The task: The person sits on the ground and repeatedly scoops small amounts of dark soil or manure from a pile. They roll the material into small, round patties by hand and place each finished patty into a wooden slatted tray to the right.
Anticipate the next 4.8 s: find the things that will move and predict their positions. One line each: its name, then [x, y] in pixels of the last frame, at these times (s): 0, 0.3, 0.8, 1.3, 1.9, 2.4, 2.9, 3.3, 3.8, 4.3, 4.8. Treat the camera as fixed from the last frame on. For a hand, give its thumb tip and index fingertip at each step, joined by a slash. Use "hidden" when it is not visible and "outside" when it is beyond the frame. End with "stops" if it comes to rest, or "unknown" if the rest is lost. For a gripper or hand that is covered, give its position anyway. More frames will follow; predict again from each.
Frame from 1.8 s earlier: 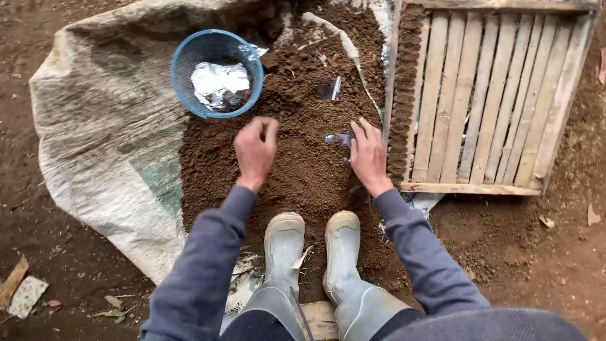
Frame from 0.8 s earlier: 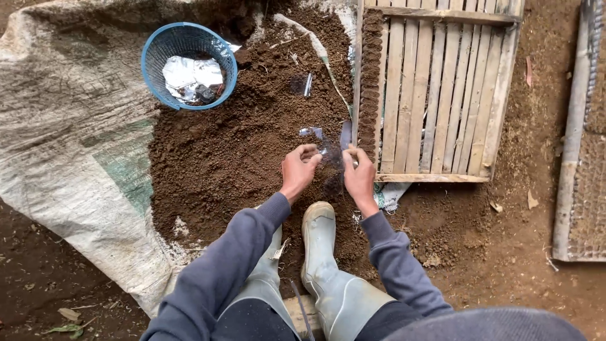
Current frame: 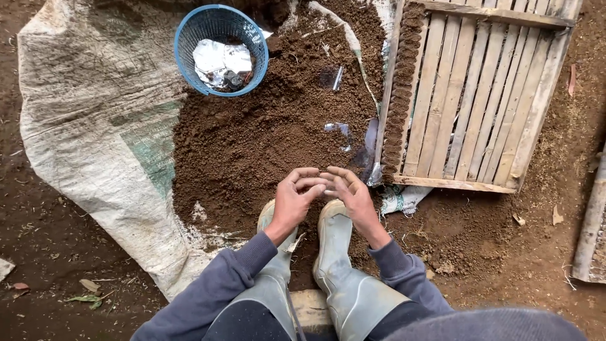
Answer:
small clear plastic seedling bag: [321, 182] [319, 192] [317, 183] [320, 189] [317, 192] [318, 194] [319, 195] [320, 195] [320, 196] [325, 187] [318, 185]
left hand: [326, 188]/[318, 169] [316, 180]/[308, 173] [308, 174]/[301, 170] [319, 181]/[316, 184] [321, 183]/[312, 177] [315, 186]/[313, 184] [317, 187]/[314, 185] [318, 187]/[315, 186] [317, 187]/[314, 185] [320, 187]/[315, 174] [314, 180]/[307, 173]
right hand: [335, 178]/[329, 167] [322, 179]/[322, 181] [325, 180]/[323, 178] [315, 189]/[314, 186] [319, 190]/[316, 186] [365, 180]/[362, 185] [388, 182]/[399, 178] [390, 177]/[395, 176] [383, 178]/[392, 175] [338, 185]/[333, 177] [318, 185]/[321, 186]

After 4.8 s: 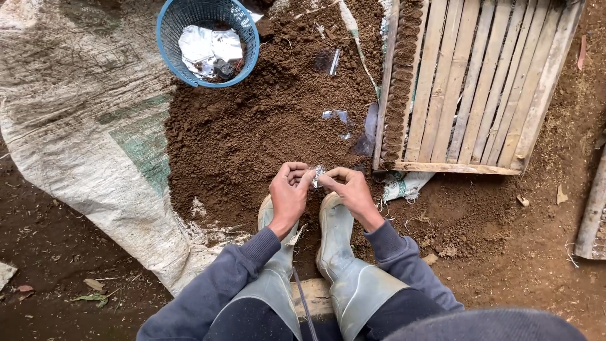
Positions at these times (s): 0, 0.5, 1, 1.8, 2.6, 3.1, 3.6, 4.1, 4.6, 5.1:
small clear plastic seedling bag: [317, 176] [316, 173] [309, 177] [271, 152] [283, 146] [295, 155] [305, 163] [272, 143] [274, 144] [281, 148]
left hand: [313, 171]/[306, 164] [315, 171]/[310, 166] [306, 178]/[309, 172] [281, 157]/[266, 149] [284, 149]/[284, 142] [293, 162]/[294, 160] [300, 169]/[299, 173] [270, 149]/[267, 143] [274, 150]/[272, 143] [274, 154]/[276, 162]
right hand: [317, 177]/[320, 177] [315, 181]/[318, 177] [314, 183]/[312, 180] [284, 145]/[299, 115] [297, 152]/[299, 159] [314, 164]/[304, 149] [305, 166]/[306, 160] [267, 174]/[271, 147] [277, 167]/[277, 162] [299, 145]/[289, 137]

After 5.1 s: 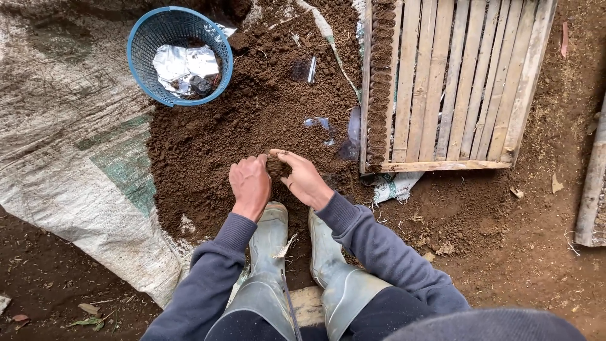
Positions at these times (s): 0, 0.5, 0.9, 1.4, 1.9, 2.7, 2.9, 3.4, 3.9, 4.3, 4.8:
left hand: [259, 166]/[262, 173] [265, 163]/[267, 173] [261, 170]/[260, 169] [258, 167]/[255, 157] [263, 166]/[260, 172] [254, 167]/[254, 157] [252, 171]/[250, 160] [253, 166]/[254, 161] [254, 176]/[255, 167] [262, 179]/[265, 177] [253, 163]/[254, 157]
right hand: [282, 155]/[272, 148] [276, 169]/[271, 158] [268, 179]/[268, 152] [263, 182]/[270, 179] [283, 155]/[272, 149] [264, 170]/[272, 142] [253, 192]/[259, 173] [275, 159]/[273, 153] [272, 169]/[263, 158] [274, 167]/[277, 168] [250, 197]/[256, 170]

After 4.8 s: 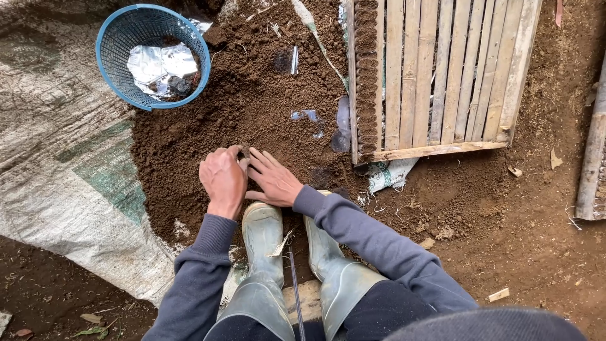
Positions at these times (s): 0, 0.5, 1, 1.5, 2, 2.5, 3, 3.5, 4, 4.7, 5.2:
small clear plastic seedling bag: [243, 154] [242, 155] [221, 143] [228, 146] [261, 155] [270, 161] [279, 161] [275, 169] stops
left hand: [240, 162]/[240, 156] [243, 164]/[238, 153] [226, 153]/[217, 141] [233, 156]/[224, 144] [258, 163]/[259, 154] [259, 166]/[266, 159] [279, 169]/[273, 162] [262, 153]/[282, 165] [259, 155]/[280, 167] [260, 151]/[281, 171] [257, 152]/[277, 172]
right hand: [239, 197]/[245, 169] [241, 187]/[245, 180] [256, 172]/[247, 170] [232, 200]/[226, 169] [281, 152]/[271, 148] [269, 162]/[273, 157] [287, 161]/[287, 159] [283, 164]/[283, 164] [274, 177]/[279, 168] [277, 179]/[277, 173] [276, 180]/[273, 172]

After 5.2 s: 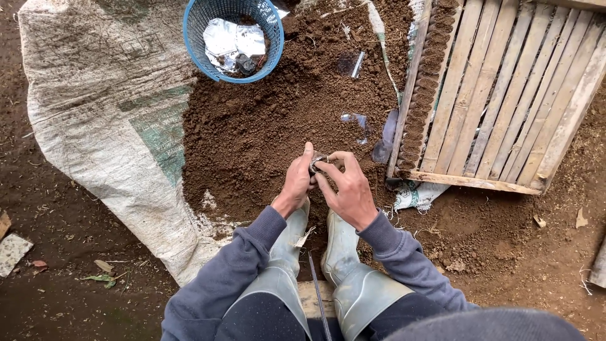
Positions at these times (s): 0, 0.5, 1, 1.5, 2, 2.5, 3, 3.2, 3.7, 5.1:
small clear plastic seedling bag: [317, 165] [255, 126] [297, 147] [308, 162] [310, 163] [317, 168] [331, 160] [328, 160] [328, 161] [308, 142]
left hand: [307, 143]/[321, 167] [234, 111]/[260, 133] [284, 127]/[304, 145] [294, 140]/[315, 160] [296, 142]/[318, 162] [308, 145]/[326, 165] [331, 173]/[339, 144] [329, 169]/[334, 147] [331, 170]/[335, 152] [314, 149]/[308, 131]
right hand: [320, 174]/[318, 166] [271, 154]/[287, 117] [312, 169]/[307, 165] [323, 160]/[318, 152] [330, 166]/[310, 150] [318, 170]/[315, 155] [341, 158]/[337, 154] [348, 157]/[335, 150] [341, 162]/[336, 152] [305, 168]/[305, 160]

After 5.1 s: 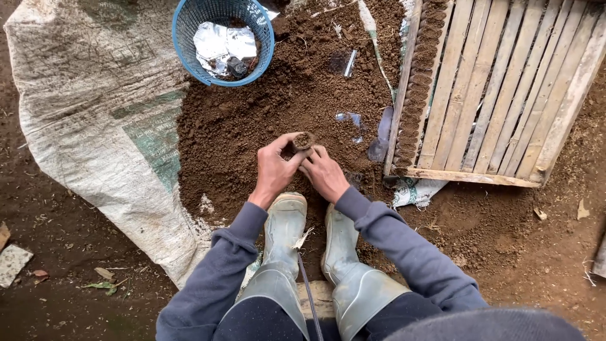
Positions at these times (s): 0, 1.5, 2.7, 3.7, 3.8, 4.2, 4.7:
small clear plastic seedling bag: [302, 143] [317, 159] [322, 169] [325, 169] stops
left hand: [309, 150]/[302, 132] [316, 168]/[324, 152] [327, 177]/[335, 163] [328, 176]/[338, 161] stops
right hand: [301, 169]/[301, 160] [326, 168]/[322, 157] [332, 177]/[336, 160] [330, 181]/[339, 159] [340, 183]/[345, 150] [328, 184]/[333, 157] [346, 161]/[341, 144]

